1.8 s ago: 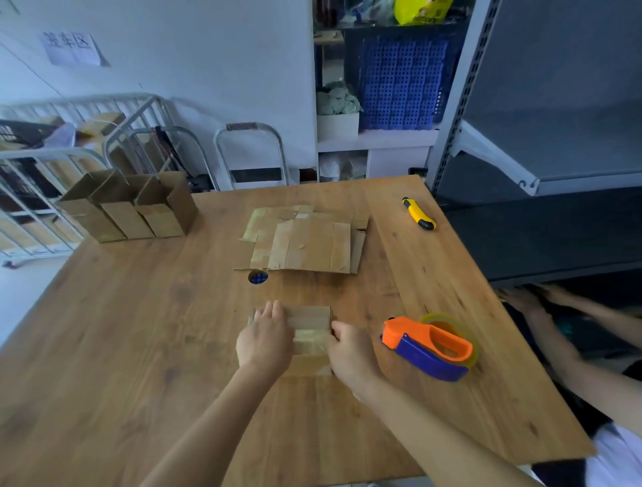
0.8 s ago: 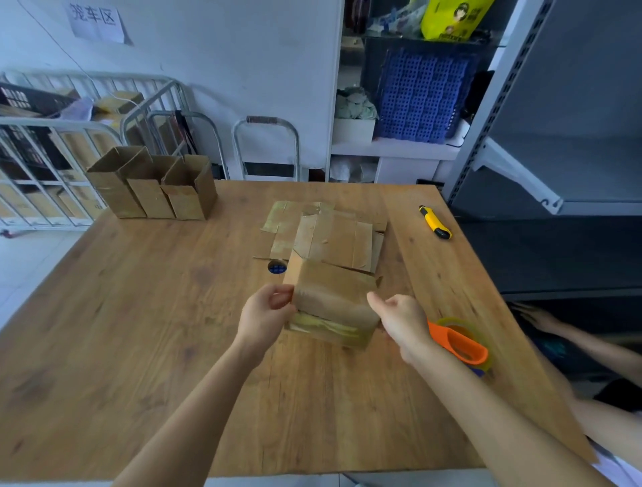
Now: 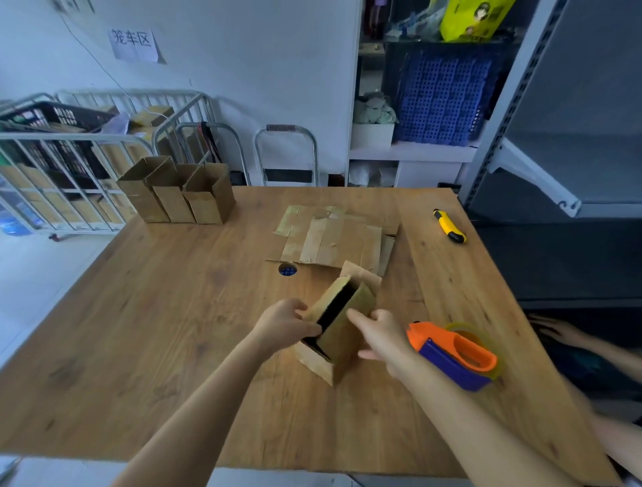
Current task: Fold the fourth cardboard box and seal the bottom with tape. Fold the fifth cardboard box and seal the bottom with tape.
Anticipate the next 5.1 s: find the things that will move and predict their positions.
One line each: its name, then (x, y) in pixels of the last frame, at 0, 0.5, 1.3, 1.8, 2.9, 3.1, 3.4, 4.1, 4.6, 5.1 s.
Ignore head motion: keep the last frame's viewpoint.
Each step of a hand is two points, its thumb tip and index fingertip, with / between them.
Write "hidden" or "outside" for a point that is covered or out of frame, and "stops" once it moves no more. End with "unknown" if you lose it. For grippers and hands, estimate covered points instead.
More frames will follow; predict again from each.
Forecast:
small brown cardboard box: (337, 326) (335, 330) (312, 308) (243, 259) (135, 226) (129, 222) (119, 222) stops
small brown cardboard box: (341, 244) (341, 244) (341, 244) (341, 244) (341, 244) (341, 244) (341, 244) (344, 252) (340, 267) (316, 310)
left hand: (318, 327)/(307, 309) (332, 333)/(317, 339) (274, 296)/(273, 314) (184, 238)/(184, 253) (82, 215)/(83, 215) (92, 202)/(78, 191) (146, 191)/(141, 178) (315, 253)/(308, 247) (294, 282)/(293, 281) (254, 300)/(270, 304)
right hand: (349, 310)/(357, 317) (361, 329)/(370, 336) (346, 319)/(344, 313) (258, 256)/(261, 258) (130, 217)/(131, 221) (139, 208)/(141, 216) (204, 210)/(202, 210) (373, 261)/(379, 256) (377, 276)/(374, 266) (383, 342)/(392, 320)

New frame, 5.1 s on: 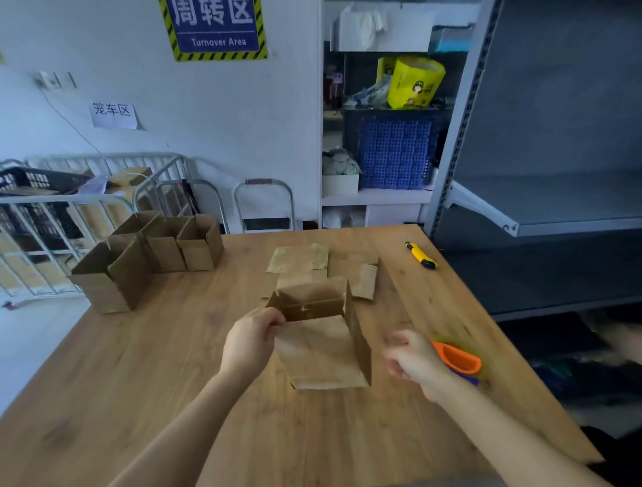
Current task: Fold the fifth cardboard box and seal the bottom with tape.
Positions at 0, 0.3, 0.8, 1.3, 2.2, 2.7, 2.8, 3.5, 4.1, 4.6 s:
small brown cardboard box: (320, 334) (329, 348) (327, 357) (323, 360) (328, 360) (330, 360) (330, 361) (326, 363) (322, 366) (322, 367)
orange and blue tape dispenser: (456, 362) (456, 362) (456, 362) (456, 362) (456, 362) (440, 358) (438, 357) (389, 304) (351, 313) (352, 316)
left hand: (268, 326)/(284, 328) (300, 348)/(309, 349) (303, 338)/(307, 347) (297, 351)/(290, 335) (315, 364)/(304, 328) (313, 366)/(303, 327) (313, 366)/(301, 329) (310, 366)/(302, 330) (297, 331)/(302, 332) (299, 308)/(311, 323)
right hand: (384, 353)/(389, 335) (363, 324)/(367, 319) (360, 335)/(356, 312) (352, 345)/(355, 344) (347, 361)/(348, 330) (436, 372)/(432, 348) (439, 380)/(435, 347) (398, 307)/(380, 287) (360, 302)/(336, 293) (361, 306)/(335, 295)

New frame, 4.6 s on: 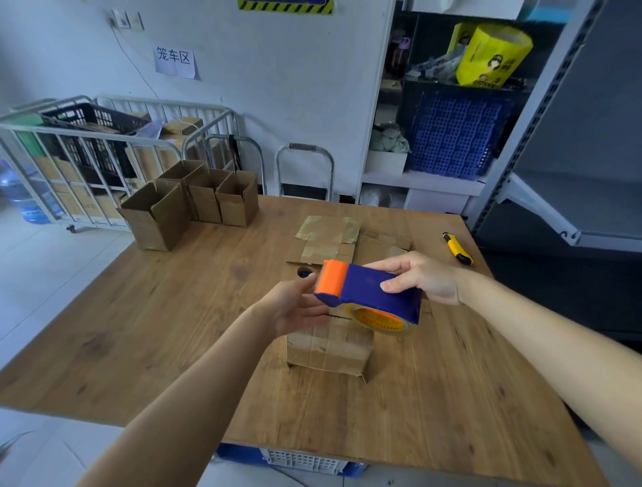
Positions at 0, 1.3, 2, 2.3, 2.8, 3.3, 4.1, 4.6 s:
orange and blue tape dispenser: (371, 295) (376, 297) (380, 294) (416, 309) (383, 271) (385, 268) (388, 292) (370, 291)
left hand: (319, 277)/(329, 295) (338, 313)/(344, 307) (336, 311)/(342, 299) (242, 286)/(244, 284) (311, 290)/(301, 275) (321, 292)/(316, 278) (293, 299)/(286, 292) (260, 397)/(263, 399)
right hand: (382, 287)/(358, 271) (388, 292)/(361, 274) (389, 292)/(362, 271) (413, 296)/(388, 287) (394, 260)/(372, 243) (399, 254)/(381, 236) (398, 280)/(384, 261) (386, 272)/(368, 254)

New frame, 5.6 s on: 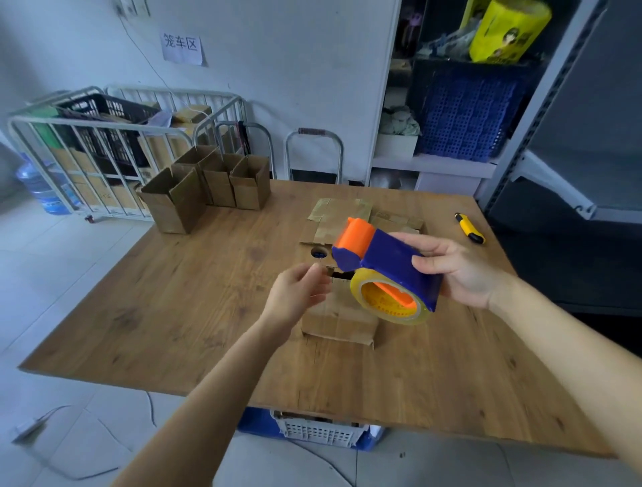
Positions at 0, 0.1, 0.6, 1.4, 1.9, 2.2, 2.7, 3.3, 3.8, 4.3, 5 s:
orange and blue tape dispenser: (387, 271) (391, 272) (423, 267) (419, 244) (405, 253) (398, 245) (376, 258) (389, 254) (406, 258) (413, 278) (438, 262)
left hand: (320, 267)/(331, 275) (342, 253)/(355, 258) (374, 225)/(391, 254) (365, 240)/(364, 241) (388, 272)/(377, 274) (375, 260)/(377, 264) (361, 238)/(366, 252) (354, 255)/(348, 245) (344, 264)/(347, 253) (350, 209)/(365, 255) (337, 227)/(331, 241)
right hand: (407, 262)/(382, 239) (418, 264)/(386, 239) (453, 262)/(414, 233) (435, 257)/(430, 234) (422, 263)/(413, 247) (415, 253)/(408, 236) (389, 277)/(379, 224) (400, 283)/(387, 235) (418, 282)/(400, 230) (428, 304)/(402, 244) (452, 283)/(423, 248)

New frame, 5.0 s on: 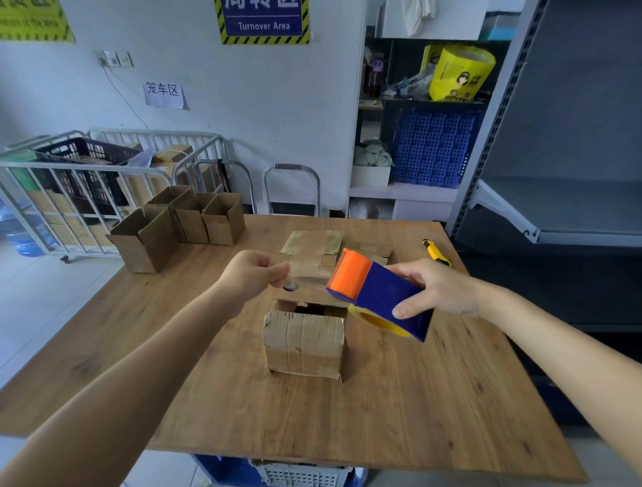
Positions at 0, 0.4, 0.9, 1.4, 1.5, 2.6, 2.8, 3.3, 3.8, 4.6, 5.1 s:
small brown cardboard box: (306, 339) (306, 339) (306, 339) (306, 339) (304, 338) (297, 325) (297, 325) (297, 325) (303, 322) (306, 316) (314, 321)
orange and blue tape dispenser: (381, 295) (393, 298) (375, 289) (359, 304) (358, 306) (353, 304) (354, 305) (349, 300) (355, 294) (360, 301) (363, 307)
left hand: (289, 264)/(285, 277) (280, 261)/(278, 274) (269, 276)/(269, 290) (269, 286)/(270, 300) (269, 286)/(271, 299) (276, 284)/(274, 294) (285, 276)/(284, 284) (274, 281)/(276, 289) (290, 289)/(284, 305) (285, 297)/(278, 309) (281, 306)/(276, 317)
right hand: (392, 315)/(369, 281) (397, 300)/(375, 284) (370, 276)/(362, 277) (349, 291)/(346, 295) (348, 293)/(346, 299) (340, 294)/(344, 298) (343, 295)/(345, 299) (337, 295)/(335, 296) (343, 284)/(342, 289) (350, 295)/(351, 298) (355, 305)/(351, 303)

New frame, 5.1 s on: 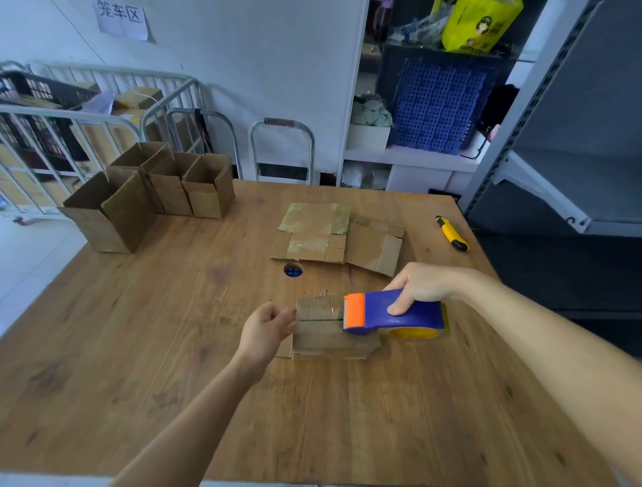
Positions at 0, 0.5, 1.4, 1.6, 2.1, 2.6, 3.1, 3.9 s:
small brown cardboard box: (335, 327) (334, 326) (340, 332) (346, 329) (348, 331) (348, 333) (337, 329) (336, 330)
orange and blue tape dispenser: (395, 312) (395, 310) (401, 317) (438, 328) (463, 344) (433, 351) (454, 363) (456, 387)
left hand: (294, 308)/(287, 321) (293, 312)/(295, 328) (348, 348)/(335, 283) (348, 349)/(337, 284) (351, 354)/(340, 288) (375, 323)/(350, 296) (381, 327)/(359, 297) (378, 323)/(362, 300)
right hand: (387, 311)/(380, 306) (388, 307)/(379, 302) (401, 316)/(389, 309) (436, 322)/(421, 316) (462, 345)/(443, 335) (425, 351)/(417, 346) (451, 361)/(436, 353) (424, 353)/(435, 352)

